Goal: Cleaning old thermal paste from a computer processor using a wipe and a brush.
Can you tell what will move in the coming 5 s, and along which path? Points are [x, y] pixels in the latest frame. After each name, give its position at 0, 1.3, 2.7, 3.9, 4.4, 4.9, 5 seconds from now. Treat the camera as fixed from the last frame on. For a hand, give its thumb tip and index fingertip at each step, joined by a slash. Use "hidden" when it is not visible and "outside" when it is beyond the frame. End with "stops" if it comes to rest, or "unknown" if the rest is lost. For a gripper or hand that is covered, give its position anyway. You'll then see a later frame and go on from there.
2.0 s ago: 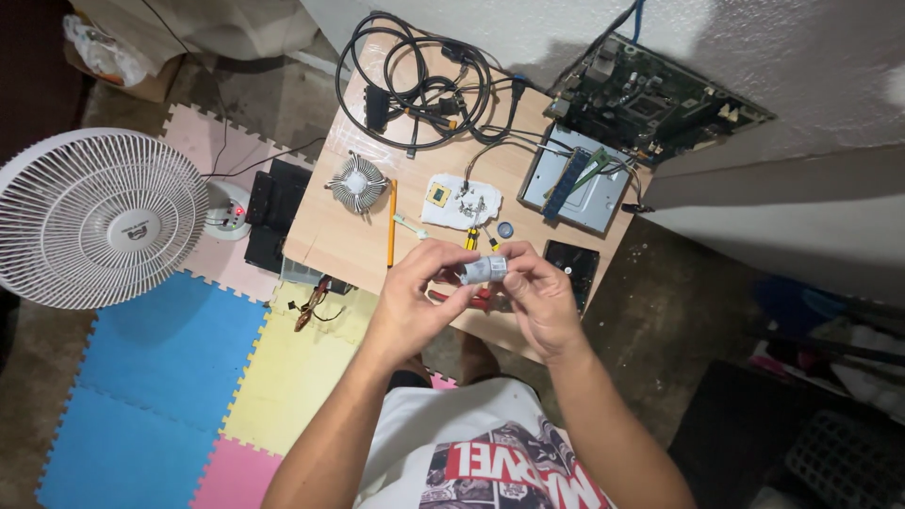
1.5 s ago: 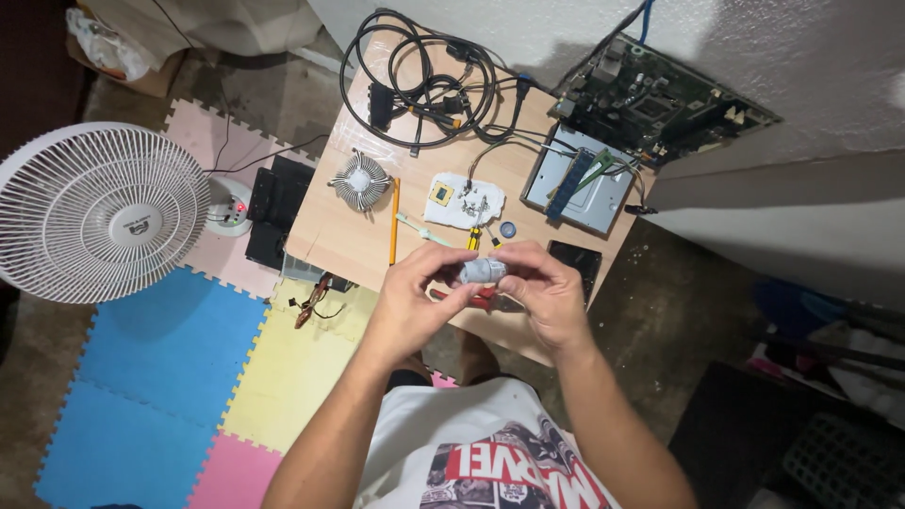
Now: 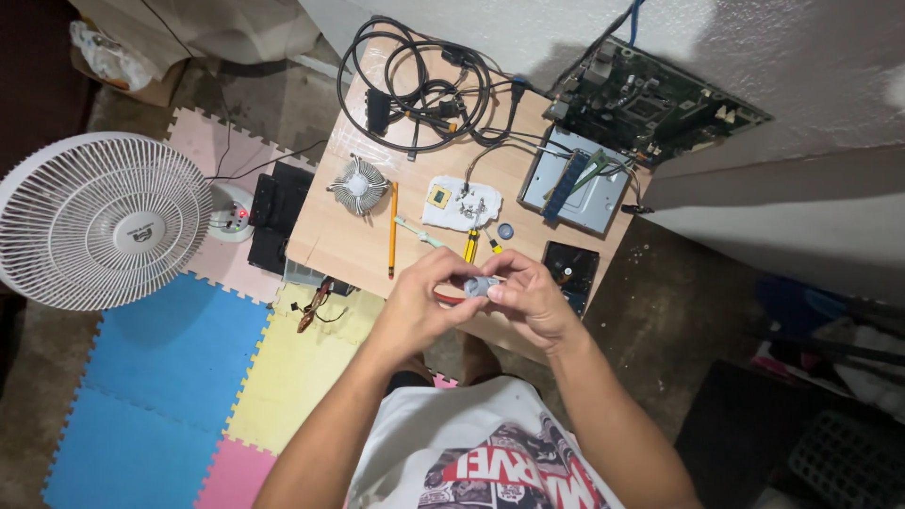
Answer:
small gray thermal paste jar: [479, 287] [500, 290] [408, 186] stops
pale green toothbrush: [424, 236] [424, 236] [424, 236] [453, 251] [455, 279] [436, 275] [430, 273]
left hand: [481, 305]/[477, 273] [497, 322]/[486, 272] [309, 197]/[347, 194] [358, 223]/[405, 211] [405, 259]/[411, 242] [414, 264]/[411, 257] [407, 264]/[404, 257]
right hand: [493, 294]/[489, 273] [513, 285]/[484, 279] [391, 185]/[400, 171] [449, 255]/[456, 248] [460, 298]/[467, 288] [453, 293]/[444, 279] [452, 293]/[436, 276]

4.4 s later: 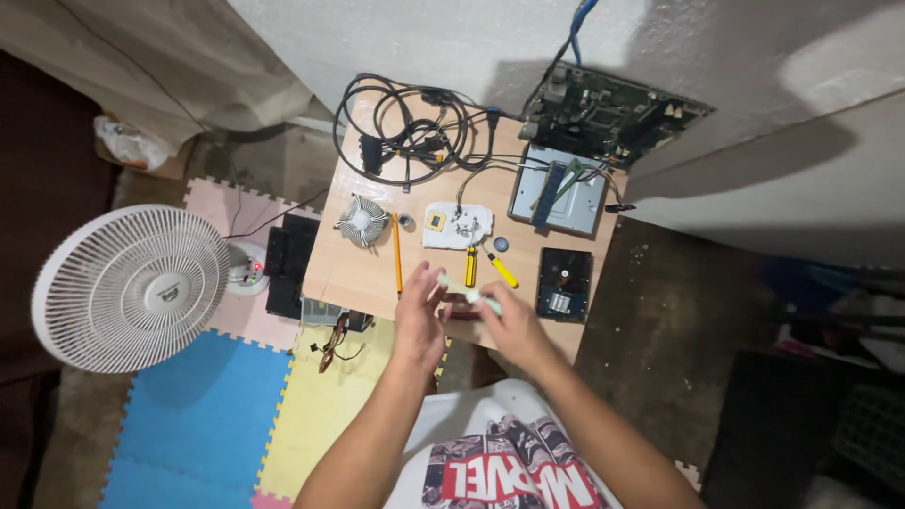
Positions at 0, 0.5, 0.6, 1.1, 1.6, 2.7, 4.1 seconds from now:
pale green toothbrush: [471, 296] [451, 298] [445, 297] [447, 294] [440, 274] [434, 269] [434, 269]
left hand: [424, 276]/[426, 262] [431, 286]/[427, 280] [424, 288]/[420, 283] [422, 285]/[424, 288] [401, 297]/[400, 295] [413, 287]/[458, 281] [500, 254]/[491, 248]
right hand: [481, 303]/[485, 294] [473, 303]/[463, 291] [472, 303]/[455, 289] [465, 300]/[451, 286] [450, 280]/[447, 273] [434, 253]/[427, 240] unknown

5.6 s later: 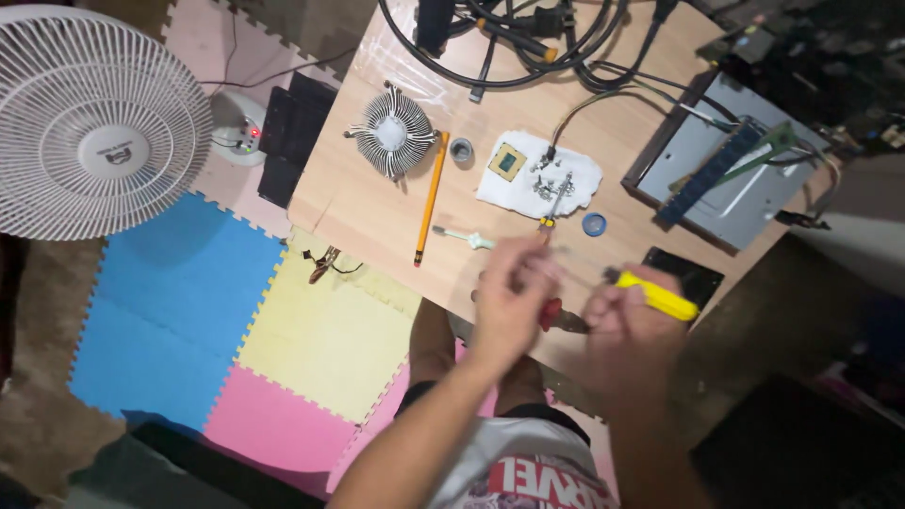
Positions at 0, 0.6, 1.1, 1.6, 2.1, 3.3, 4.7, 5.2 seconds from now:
small gray thermal paste jar: [462, 151] [462, 151] [470, 164] [468, 172] stops
screwdriver with plain yellow handle: [636, 287] [680, 295] [667, 288] [673, 294] [687, 299] [701, 297] [515, 265] [515, 251]
small blue jar lid: [594, 223] [594, 223] [594, 223] [594, 223] [594, 223] [614, 226] [448, 220] [433, 217]
left hand: [552, 264]/[549, 245] [489, 156]/[459, 128] [474, 158]/[457, 140] [504, 183]/[487, 159] [553, 232]/[548, 224] [623, 234]/[625, 205] [376, 218]/[370, 171] [353, 214]/[349, 167]
right hand: [633, 288]/[632, 268] [667, 278]/[679, 269] [655, 269]/[666, 261] [667, 279]/[678, 272] [684, 287]/[697, 277] [698, 292]/[720, 280] [423, 249]/[433, 222] [430, 242]/[437, 216]

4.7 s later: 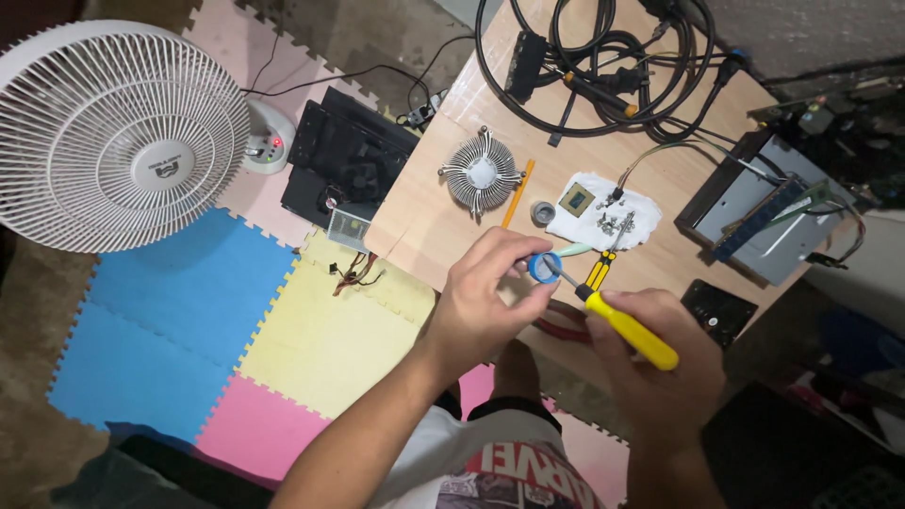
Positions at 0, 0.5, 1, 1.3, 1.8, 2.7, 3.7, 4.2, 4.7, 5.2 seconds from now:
screwdriver with plain yellow handle: [608, 312] [594, 295] [559, 259] [529, 237] [501, 202] [480, 219] [502, 216] [498, 221] [507, 222] [513, 215]
small blue jar lid: [544, 267] [522, 261] [466, 247] [439, 217] [426, 186] [434, 181] [442, 174] [451, 178] stops
left hand: [551, 287]/[550, 245] [523, 280]/[525, 238] [463, 260]/[461, 220] [436, 230]/[428, 193] [420, 194]/[410, 162] [432, 191]/[419, 152] [444, 182]/[432, 145] [451, 185]/[444, 151] stops
right hand: [593, 317]/[613, 295] [586, 306]/[595, 283] [568, 267]/[565, 251] [535, 242]/[534, 227] [502, 208]/[510, 191] [481, 233]/[483, 206] [504, 240]/[503, 224] [501, 237]/[507, 215] [508, 234]/[517, 217] [512, 226]/[524, 211]

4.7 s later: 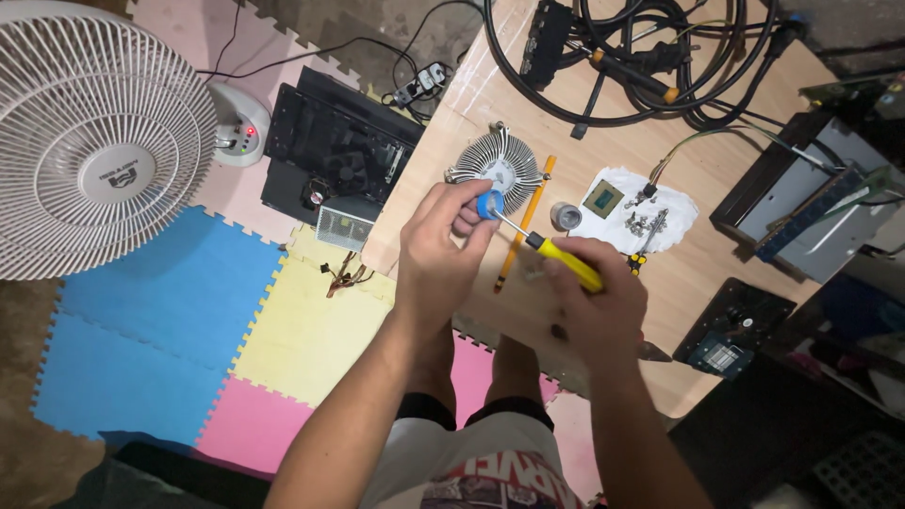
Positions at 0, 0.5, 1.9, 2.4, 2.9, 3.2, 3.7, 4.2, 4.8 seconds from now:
screwdriver with plain yellow handle: [550, 250] [557, 242] [543, 235] [539, 234] [537, 238] [540, 224] [546, 226] [539, 224] [538, 226]
small blue jar lid: [491, 205] [482, 199] [479, 196] [484, 195] [484, 196] [485, 193] [471, 196] stops
left hand: [492, 219]/[489, 182] [487, 214]/[480, 177] [478, 213]/[474, 172] [482, 214]/[480, 173] [481, 213]/[478, 172] [482, 213]/[479, 171] [473, 209]/[464, 176] stops
right hand: [552, 263]/[562, 244] [556, 254]/[569, 237] [547, 255]/[553, 243] [540, 251]/[548, 240] [540, 252]/[545, 244] [535, 242]/[544, 235] stops

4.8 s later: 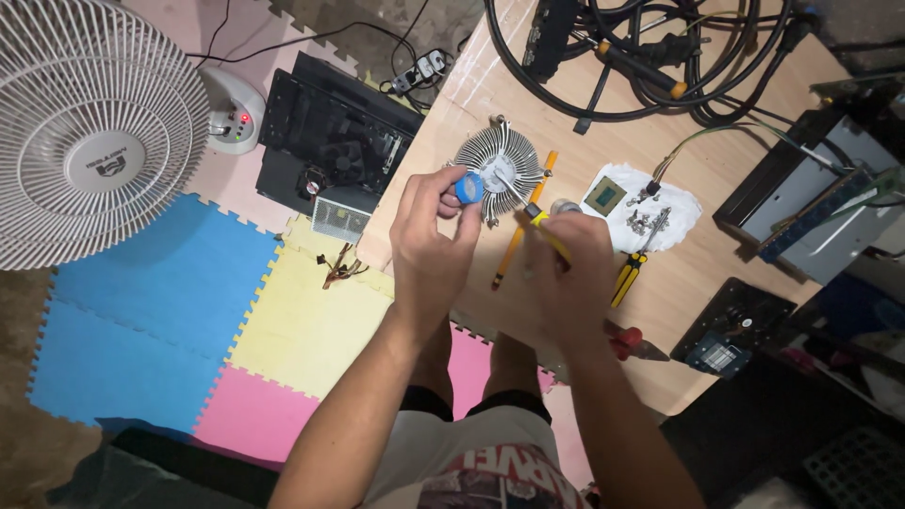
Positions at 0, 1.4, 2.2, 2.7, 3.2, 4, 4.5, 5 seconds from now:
screwdriver with plain yellow handle: [540, 219] [542, 220] [540, 225] [542, 222] [544, 226] [532, 234] [576, 280] [550, 235]
small blue jar lid: [470, 188] [467, 189] [469, 186] [471, 187] [473, 186] [473, 188] [467, 199] [461, 209]
left hand: [474, 203]/[463, 169] [474, 204]/[460, 169] [474, 202]/[461, 166] [477, 202]/[465, 165] [479, 202]/[466, 166] [481, 204]/[466, 168] [478, 215]/[458, 180] [472, 223]/[455, 187]
right hand: [534, 236]/[547, 225] [535, 235]/[547, 227] [535, 238]/[549, 227] [539, 237]/[551, 227] [537, 239]/[554, 229] [525, 249]/[534, 242] [585, 298]/[572, 280] [564, 247]/[554, 237]

